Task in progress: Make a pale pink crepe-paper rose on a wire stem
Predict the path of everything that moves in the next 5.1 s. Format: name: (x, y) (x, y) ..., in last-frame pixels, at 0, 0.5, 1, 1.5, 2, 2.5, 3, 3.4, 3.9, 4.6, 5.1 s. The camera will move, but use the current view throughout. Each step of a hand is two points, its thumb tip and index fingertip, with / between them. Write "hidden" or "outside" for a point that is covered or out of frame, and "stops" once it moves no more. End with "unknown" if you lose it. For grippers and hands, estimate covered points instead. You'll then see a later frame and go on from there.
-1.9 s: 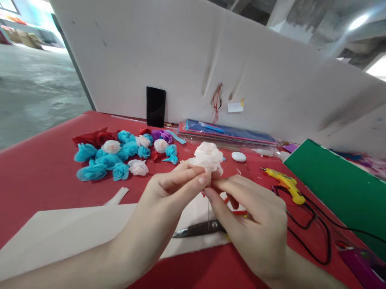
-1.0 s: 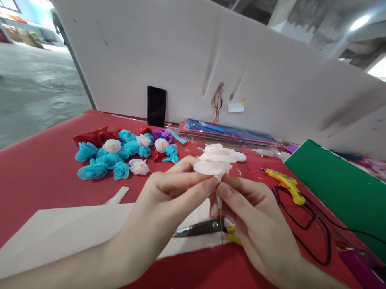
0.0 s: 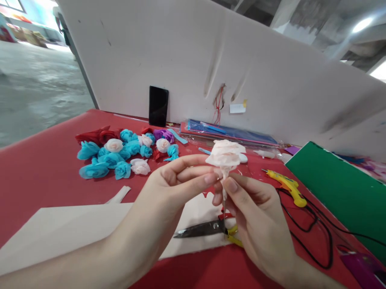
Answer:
pale pink paper rose on wire stem: (226, 156) (228, 158) (221, 163) (220, 164) (221, 164) (221, 163) (213, 162) (212, 166) (217, 165) (215, 160) (214, 162)
pale pink crepe-paper strip: (217, 173) (219, 177) (240, 176) (240, 177) (245, 174) (245, 174) (223, 182) (223, 183) (234, 181) stops
left hand: (221, 171)/(214, 166) (218, 168)/(214, 169) (225, 179)/(210, 173) (228, 182)/(208, 168) (230, 180)/(216, 183) (228, 177)/(222, 217) (232, 180)/(217, 209) (220, 181)/(220, 202) (233, 186)/(222, 220) (226, 182)/(218, 212) (224, 181)/(229, 198)
right hand: (223, 176)/(216, 188) (222, 178)/(216, 193) (218, 185)/(203, 204) (215, 184)/(198, 211) (217, 184)/(211, 216) (217, 184)/(212, 207) (210, 183)/(211, 209) (208, 185)/(208, 217) (217, 186)/(215, 207) (219, 185)/(214, 210) (212, 188)/(208, 215)

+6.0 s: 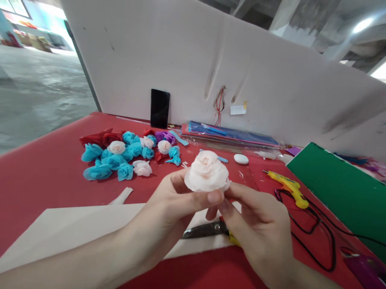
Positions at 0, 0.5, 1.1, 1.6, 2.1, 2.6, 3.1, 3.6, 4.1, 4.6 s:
pale pink paper rose on wire stem: (207, 173) (201, 174) (198, 172) (203, 167) (203, 166) (200, 168) (201, 179) (198, 179) (209, 171) (206, 165)
pale pink crepe-paper strip: (231, 176) (230, 173) (224, 179) (225, 176) (225, 177) (229, 182) (230, 181) (231, 183) (232, 180) (222, 178)
left hand: (234, 194)/(217, 195) (232, 192)/(215, 194) (235, 191)/(220, 196) (223, 179)/(225, 188) (226, 182)/(231, 192) (225, 185)/(222, 218) (233, 193)/(215, 196) (242, 206)/(216, 201) (229, 192)/(226, 204) (222, 182)/(222, 196)
right hand: (208, 196)/(210, 224) (213, 195)/(217, 180) (211, 199)/(210, 186) (215, 187)/(215, 179) (215, 187)/(212, 192) (214, 187)/(217, 214) (215, 199)/(208, 201) (214, 204)/(202, 229) (221, 191)/(214, 217) (215, 186)/(203, 192)

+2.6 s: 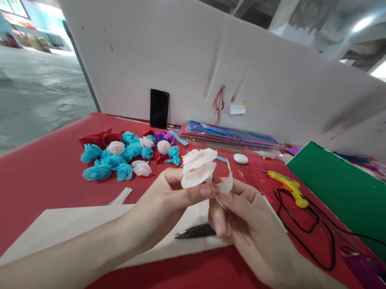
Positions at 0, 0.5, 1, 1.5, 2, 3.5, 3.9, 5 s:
pale pink paper rose on wire stem: (199, 168) (200, 178) (197, 179) (207, 170) (205, 164) (200, 166) (197, 172) (202, 160)
pale pink crepe-paper strip: (227, 181) (228, 180) (230, 182) (231, 180) (221, 178) (219, 210) (210, 216) (222, 203)
left hand: (224, 184)/(220, 218) (231, 193)/(214, 196) (240, 205)/(214, 201) (228, 192)/(225, 204) (221, 181)/(220, 196) (223, 183)/(216, 198) (222, 189)/(212, 195) (223, 184)/(213, 203)
right hand: (212, 187)/(216, 213) (214, 199)/(207, 201) (213, 203)/(201, 228) (220, 191)/(213, 216) (214, 185)/(202, 192) (214, 184)/(217, 206) (211, 183)/(213, 195) (209, 189)/(214, 209)

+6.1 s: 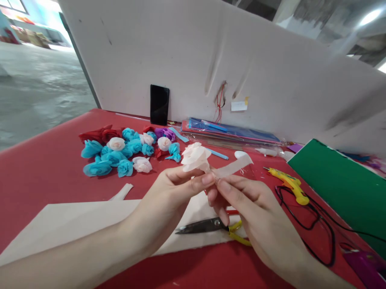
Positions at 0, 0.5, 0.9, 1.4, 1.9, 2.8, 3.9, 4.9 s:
pale pink paper rose on wire stem: (197, 159) (201, 159) (201, 158) (201, 161) (204, 158) (203, 162) (211, 160) (209, 158)
pale pink crepe-paper strip: (233, 167) (229, 169) (237, 169) (235, 174) (225, 172) (240, 189) (230, 180) (232, 191)
left hand: (228, 175)/(218, 207) (223, 172)/(228, 201) (221, 182)/(227, 194) (227, 185)/(229, 201) (227, 177)/(218, 198) (229, 194)/(225, 203) (228, 188)/(212, 220) (228, 185)/(217, 226)
right hand: (212, 179)/(210, 209) (214, 177)/(227, 209) (216, 183)/(233, 209) (212, 184)/(233, 215) (213, 181)/(223, 215) (214, 203)/(230, 225) (209, 192)/(202, 221) (214, 192)/(208, 227)

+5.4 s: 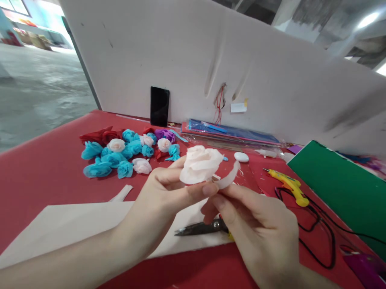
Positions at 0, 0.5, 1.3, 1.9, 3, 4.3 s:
pale pink paper rose on wire stem: (201, 166) (206, 171) (200, 174) (208, 159) (203, 160) (206, 157)
pale pink crepe-paper strip: (230, 177) (237, 193) (235, 206) (230, 195) (227, 187) (225, 184)
left hand: (220, 183)/(211, 209) (225, 198)/(221, 222) (233, 205)/(210, 215) (225, 185)/(214, 217) (221, 180)/(224, 214) (222, 178)/(229, 211)
right hand: (206, 196)/(197, 207) (211, 198)/(217, 241) (199, 207)/(204, 249) (214, 185)/(206, 215) (211, 189)/(214, 221) (215, 193)/(224, 224)

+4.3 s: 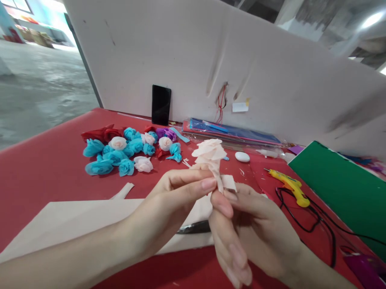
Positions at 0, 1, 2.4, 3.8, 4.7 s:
pale pink paper rose on wire stem: (209, 155) (216, 153) (219, 157) (225, 180) (224, 183)
pale pink crepe-paper strip: (228, 182) (222, 180) (218, 184) (226, 199) hidden
yellow hot glue gun: (293, 185) (293, 185) (293, 185) (305, 173) (299, 188)
left hand: (225, 177)/(232, 209) (223, 175)/(210, 211) unknown
right hand: (218, 191)/(227, 223) (214, 183)/(207, 211) (207, 187)/(206, 245) (297, 173)/(299, 170) (263, 203)/(285, 193)

